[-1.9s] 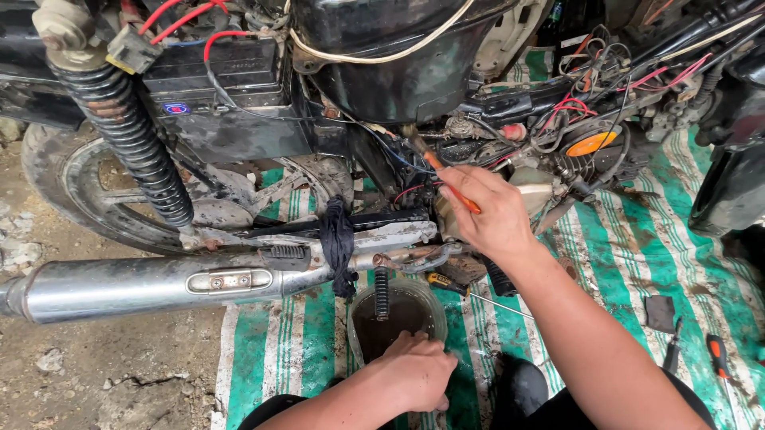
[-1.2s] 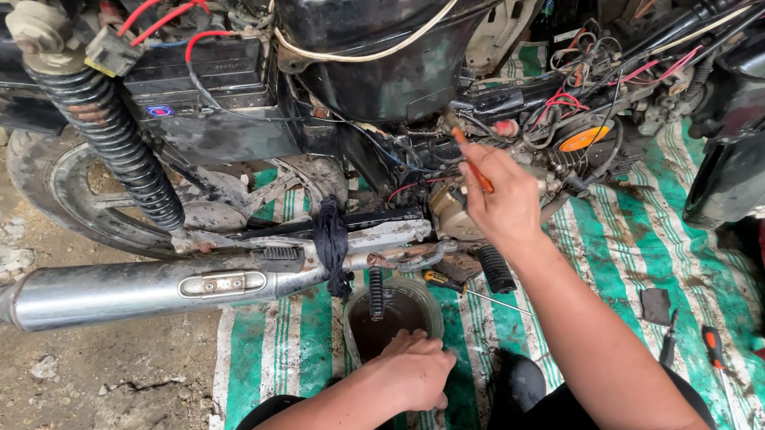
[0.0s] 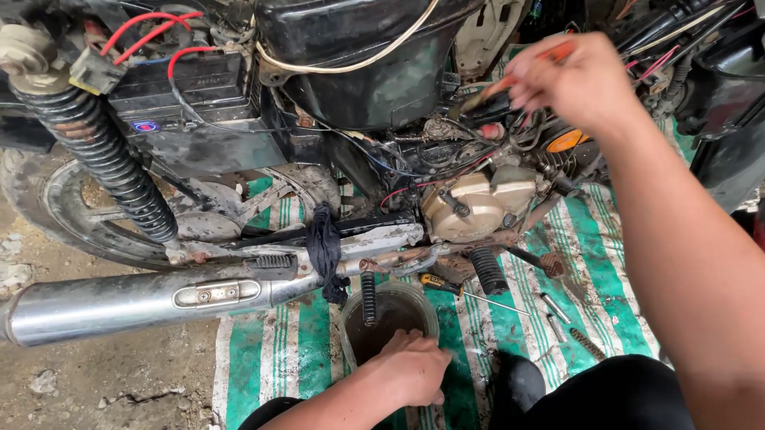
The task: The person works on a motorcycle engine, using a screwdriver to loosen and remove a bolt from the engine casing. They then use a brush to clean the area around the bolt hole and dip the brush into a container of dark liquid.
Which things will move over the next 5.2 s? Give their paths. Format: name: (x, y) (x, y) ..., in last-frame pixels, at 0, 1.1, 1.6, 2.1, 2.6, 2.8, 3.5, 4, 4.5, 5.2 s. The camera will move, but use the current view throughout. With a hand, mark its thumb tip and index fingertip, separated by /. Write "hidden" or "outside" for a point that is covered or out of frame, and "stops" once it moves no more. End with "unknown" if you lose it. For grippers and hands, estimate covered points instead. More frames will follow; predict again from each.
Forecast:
orange-handled paintbrush: (514, 79) (508, 67) (503, 78) (506, 69) (454, 183) (436, 221) (386, 333) (495, 147) (495, 180) (512, 172)
left hand: (437, 403)/(436, 370) (439, 401)/(434, 371) (439, 400)/(436, 370) (439, 399)/(434, 371) (437, 420)/(423, 398) (435, 421)/(425, 415) outside/(431, 411) outside/(433, 402) (440, 424)/(431, 393) (432, 418)/(424, 384)
right hand: (520, 70)/(514, 73) (521, 44)/(515, 59) (510, 51)/(508, 61) (511, 50)/(504, 61) (473, 254)/(451, 257) (418, 343)/(416, 342) (399, 331)/(400, 334) (507, 160)/(503, 149) (507, 192)/(502, 177) (513, 195)/(509, 173)

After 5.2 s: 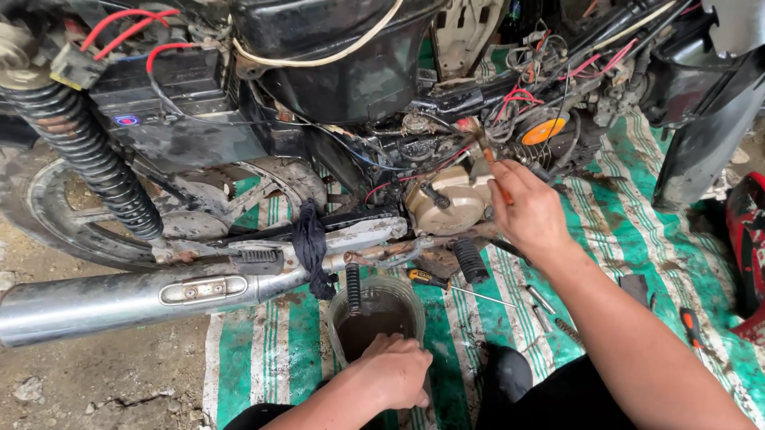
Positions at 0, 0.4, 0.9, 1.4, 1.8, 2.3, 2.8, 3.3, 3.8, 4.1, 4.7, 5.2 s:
orange-handled paintbrush: (491, 161) (524, 147) (513, 145) (523, 150) (517, 156) (518, 152) (469, 182) (467, 180) (458, 181) (471, 179) (447, 179) (453, 171)
right hand: (493, 183)/(489, 163) (529, 158)/(522, 148) (518, 159)/(512, 147) (527, 159)/(521, 149) (525, 159)/(518, 150) (525, 163)/(519, 153) (474, 206)/(466, 192) (478, 196)/(470, 185) (472, 187)/(462, 183) (476, 182)/(473, 183) (453, 203)/(451, 191) (435, 209)/(444, 182)

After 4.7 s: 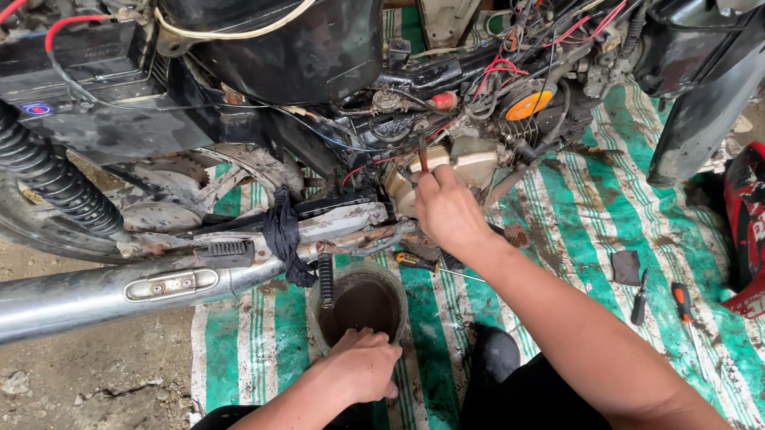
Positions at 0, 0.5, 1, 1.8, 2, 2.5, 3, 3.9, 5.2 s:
orange-handled paintbrush: (424, 164) (430, 155) (424, 156) (433, 155) (435, 154) (514, 110) (516, 60) (472, 69) (454, 53)
left hand: (392, 394)/(387, 367) (392, 395)/(386, 366) (391, 397)/(386, 367) (390, 397)/(384, 368) (389, 397)/(384, 368) (392, 397)/(389, 369) (403, 389)/(397, 357) (405, 391)/(396, 363) (406, 385)/(400, 358)
right hand: (430, 190)/(428, 177) (411, 197)/(421, 167) (399, 194)/(417, 156) (419, 185)/(425, 156) (431, 179)/(431, 154) (517, 121)/(504, 108) (538, 60)/(522, 56) (493, 67)/(479, 59) (465, 50)/(457, 50)

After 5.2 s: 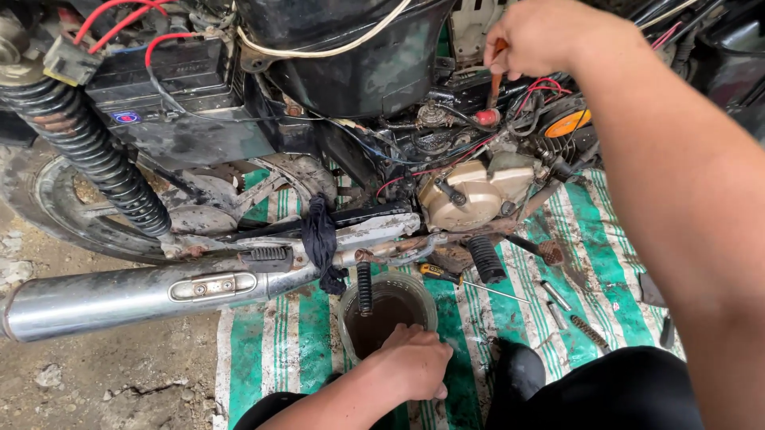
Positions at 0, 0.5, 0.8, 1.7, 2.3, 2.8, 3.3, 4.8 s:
orange-handled paintbrush: (497, 69) (526, 67) (486, 77) (513, 68) (511, 64) (489, 67) (492, 69) (445, 169)
right hand: (509, 67)/(500, 66) (544, 51)/(532, 41) (503, 65)/(491, 63) (526, 56)/(523, 50) (526, 56)/(521, 55) (513, 58)/(505, 55) (504, 77)/(497, 64) (456, 197)/(457, 186)

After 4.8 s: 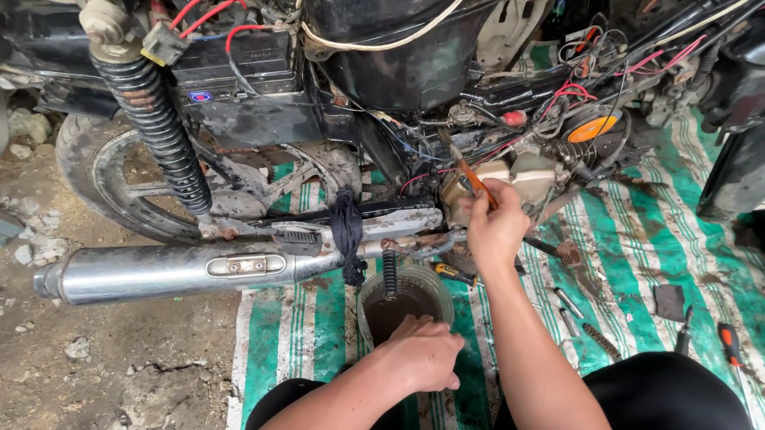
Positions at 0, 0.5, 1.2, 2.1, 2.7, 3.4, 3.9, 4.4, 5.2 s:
orange-handled paintbrush: (471, 174) (453, 171) (433, 156) (495, 265) (402, 325) (536, 80) (484, 83) (522, 91) (559, 85)
left hand: (452, 387)/(447, 358) (450, 383)/(445, 356) (449, 380)/(437, 353) (444, 424)/(437, 411) (451, 401)/(446, 393) (457, 409)/(450, 382) (456, 402)/(449, 377) (461, 398)/(452, 372) (456, 396)/(449, 370)
right hand: (479, 201)/(481, 190) (444, 192)/(447, 175) (432, 182)/(438, 163) (513, 277)/(499, 265) (414, 320)/(415, 320) (576, 79)/(552, 70) (527, 82)/(500, 75) (561, 91)/(535, 78) (581, 82)/(586, 82)

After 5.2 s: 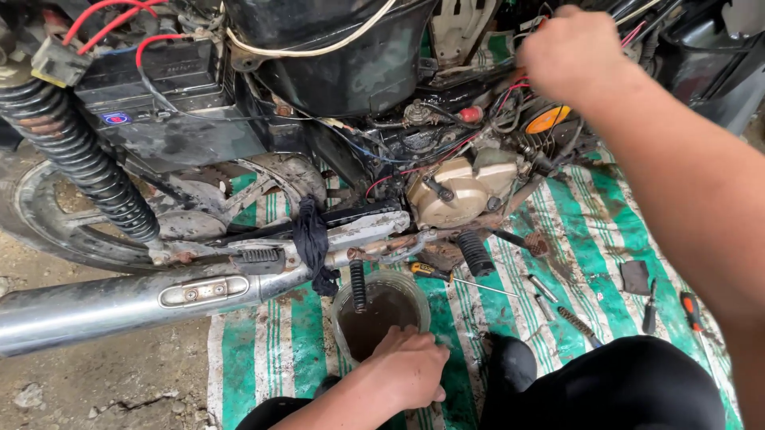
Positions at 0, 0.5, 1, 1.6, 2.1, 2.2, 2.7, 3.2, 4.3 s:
orange-handled paintbrush: (514, 69) (479, 85) (448, 99) (456, 114) (491, 131) (483, 155) (467, 135) (465, 132) (402, 296)
right hand: (535, 65)/(541, 64) (539, 54)/(549, 54) (465, 90)/(469, 85) (490, 108)/(475, 102) (534, 133)/(535, 121) (509, 159)/(502, 145) (485, 144)/(477, 136) (484, 136)/(475, 131) (406, 322)/(406, 322)

